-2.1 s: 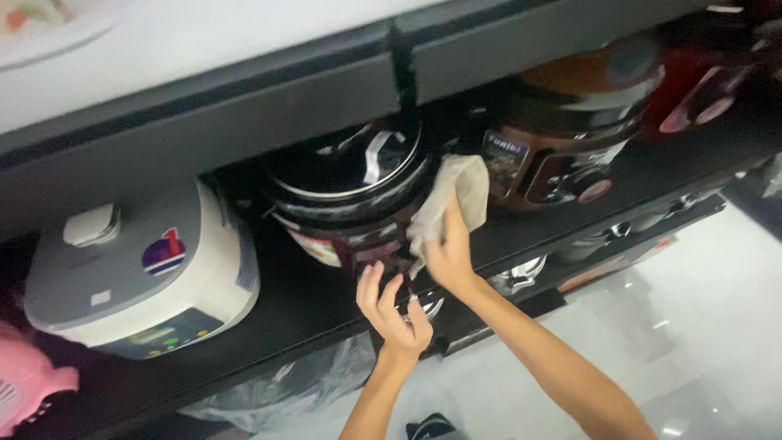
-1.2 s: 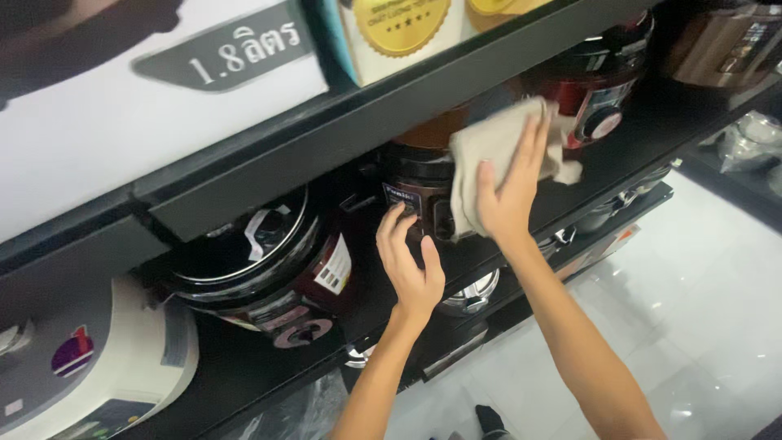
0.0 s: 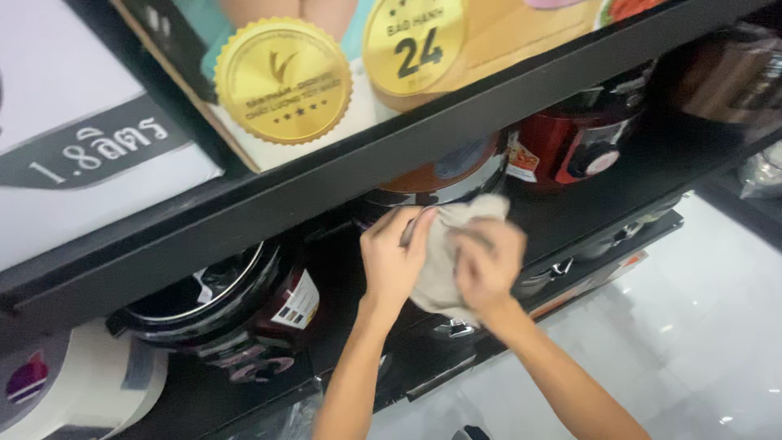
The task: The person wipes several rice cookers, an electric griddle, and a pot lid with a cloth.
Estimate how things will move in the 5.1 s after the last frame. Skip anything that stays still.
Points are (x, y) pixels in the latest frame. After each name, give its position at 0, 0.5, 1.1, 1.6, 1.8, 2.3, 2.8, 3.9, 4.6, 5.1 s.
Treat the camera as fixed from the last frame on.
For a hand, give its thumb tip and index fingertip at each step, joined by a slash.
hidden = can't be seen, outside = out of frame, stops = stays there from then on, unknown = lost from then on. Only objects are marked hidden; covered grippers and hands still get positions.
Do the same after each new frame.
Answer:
light grey cloth: (455, 254) (481, 216) (512, 220) (518, 204) (512, 238) (516, 216) (502, 171) (437, 245) (383, 238) (401, 268)
left hand: (432, 211)/(424, 212) (397, 221)/(390, 206) (433, 232)/(412, 193) (439, 235)/(413, 191) (440, 239)/(412, 193) (443, 238)/(416, 193) (436, 249)/(418, 192) (416, 306)/(398, 275) (420, 250)/(393, 228) (437, 283)/(412, 256)
right hand: (458, 242)/(457, 234) (471, 218)/(504, 174) (495, 214)/(522, 157) (492, 193)/(503, 153) (470, 258)/(478, 215) (491, 215)/(500, 180) (478, 197)/(486, 146) (419, 286)/(399, 251) (444, 278)/(436, 256) (453, 254)/(464, 218)

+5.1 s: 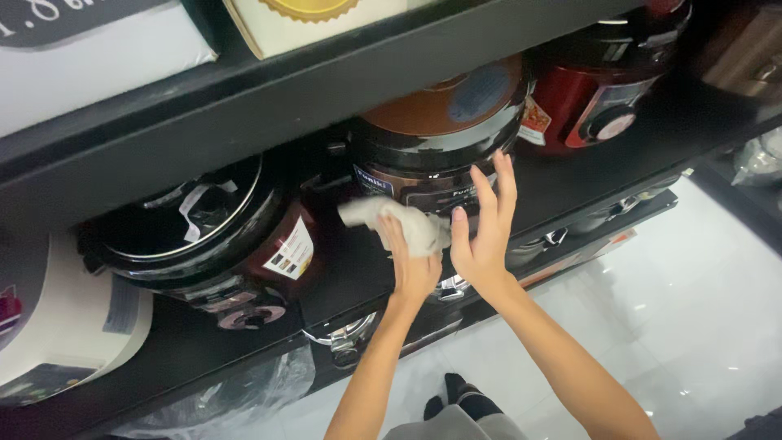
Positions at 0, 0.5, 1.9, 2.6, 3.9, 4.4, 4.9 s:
light grey cloth: (398, 225) (417, 166) (462, 207) (477, 211) (512, 185) (540, 144) (511, 148)
left hand: (435, 243)/(411, 213) (442, 199)/(436, 173) (478, 237)/(483, 213) (471, 231)/(470, 211) (433, 206)/(420, 185) (439, 190)/(419, 150) (432, 191)/(423, 149)
right hand: (459, 206)/(476, 167) (475, 201)/(496, 164) (496, 253)/(493, 220) (463, 226)/(499, 204) (504, 185)/(507, 166) (522, 142)/(539, 107) (493, 160)/(517, 116)

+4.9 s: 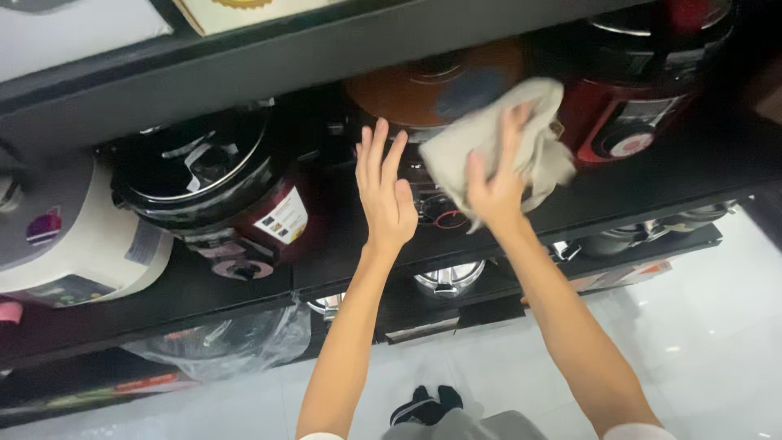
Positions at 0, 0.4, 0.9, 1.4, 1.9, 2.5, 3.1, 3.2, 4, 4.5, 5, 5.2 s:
light grey cloth: (499, 147) (489, 211) (444, 192) (449, 244) (508, 139) (521, 156) (516, 140) (514, 115) (365, 174) (380, 155) (410, 209) (423, 224)
left hand: (404, 175)/(402, 134) (392, 178)/(401, 135) (360, 175)/(375, 143) (385, 194)/(381, 162) (400, 178)/(397, 144) (445, 184)/(426, 144) (416, 188)/(402, 152) (415, 188)/(400, 157) (396, 205)/(364, 175) (397, 168)/(365, 137) (409, 233)/(374, 197) (402, 214)/(386, 188)
right hand: (479, 156)/(509, 115) (484, 195)/(502, 172) (361, 208)/(382, 166) (428, 249)/(444, 223) (501, 147)/(528, 111) (513, 139)/(534, 112) (494, 154)/(508, 123) (491, 135)/(522, 82) (356, 194)/(346, 157) (371, 178)/(361, 151) (401, 231)/(397, 213) (413, 245)/(411, 223)

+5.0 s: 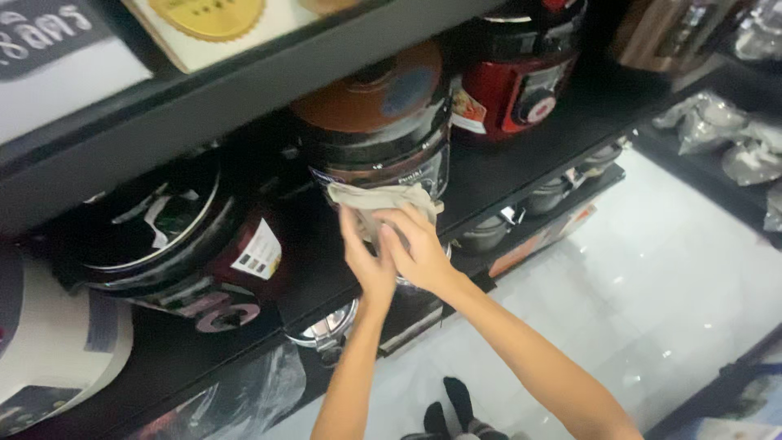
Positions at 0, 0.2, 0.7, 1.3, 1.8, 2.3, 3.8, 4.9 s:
light grey cloth: (384, 205) (400, 215) (511, 204) (585, 127) (591, 96) (582, 98) (654, 63) (609, 41)
red pressure cooker with red lid handle: (519, 71) (519, 71) (519, 71) (519, 71) (529, 41) (522, 51) (559, 27) (559, 27)
left hand: (387, 229)/(345, 206) (377, 213)/(356, 193) (512, 175)/(515, 159) (593, 76)/outside (569, 49)/(523, 12) (571, 70)/(505, 61) (654, 35)/(646, 26) (587, 33)/(570, 13)
right hand: (384, 226)/(375, 211) (398, 236)/(391, 216) (503, 210)/(521, 168) (610, 103)/(592, 95) (612, 71)/(597, 62) (596, 85)/(589, 70) (653, 83)/(682, 74) (593, 52)/(621, 22)

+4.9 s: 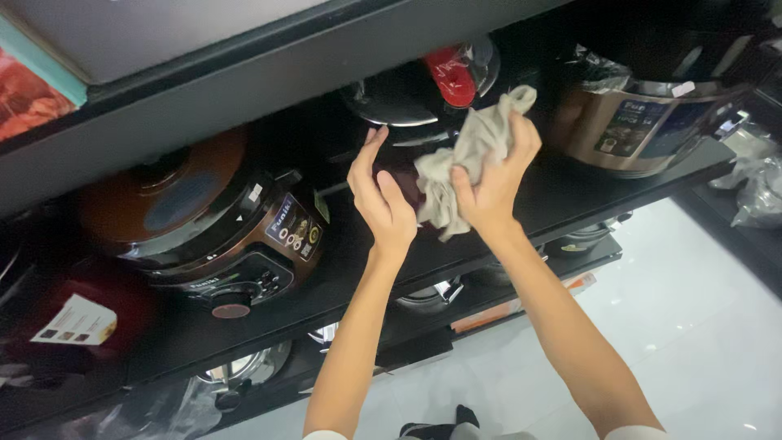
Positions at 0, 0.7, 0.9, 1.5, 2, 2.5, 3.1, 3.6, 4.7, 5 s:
light grey cloth: (470, 159) (475, 187) (443, 180) (425, 205) (420, 213) (437, 198) (492, 197) (522, 138) (523, 184) (517, 134)
left hand: (386, 168)/(377, 138) (368, 185)/(377, 139) (358, 205)/(360, 154) (336, 210)/(332, 181) (326, 222)/(326, 193) (345, 224)/(344, 194) (433, 189)/(416, 165) (471, 171)/(441, 148) (479, 173)/(445, 134) (483, 173)/(447, 133)
right hand: (452, 169)/(483, 139) (438, 208)/(464, 178) (415, 201)/(425, 174) (404, 232)/(384, 202) (408, 237)/(384, 210) (429, 233)/(407, 209) (483, 189)/(516, 156) (499, 166)/(519, 124) (512, 197)/(519, 162) (513, 129)/(500, 118)

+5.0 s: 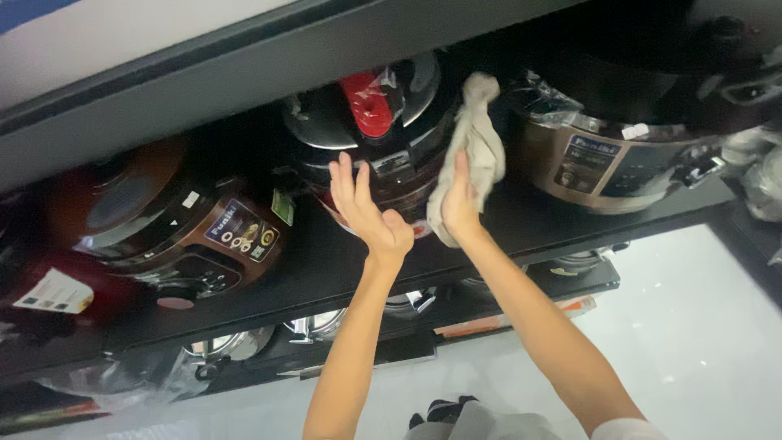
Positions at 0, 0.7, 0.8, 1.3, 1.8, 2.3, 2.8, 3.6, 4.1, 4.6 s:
light grey cloth: (470, 159) (470, 179) (459, 205) (464, 152) (477, 152) (463, 183) (418, 235) (349, 256) (315, 288) (319, 238)
left hand: (388, 207)/(361, 163) (385, 199)/(361, 162) (385, 199)/(362, 163) (384, 209)/(361, 165) (383, 211)/(360, 165) (364, 226)/(346, 167) (333, 245)/(321, 183) (323, 246)/(323, 218) (302, 260)/(300, 240) (326, 221)/(317, 216)
right hand: (462, 154)/(458, 139) (462, 169)/(453, 159) (460, 193)/(463, 173) (449, 152)/(468, 116) (465, 150)/(460, 143) (449, 187)/(449, 160) (385, 244)/(416, 215) (324, 282)/(302, 245) (343, 303)/(340, 273) (311, 219)/(313, 206)

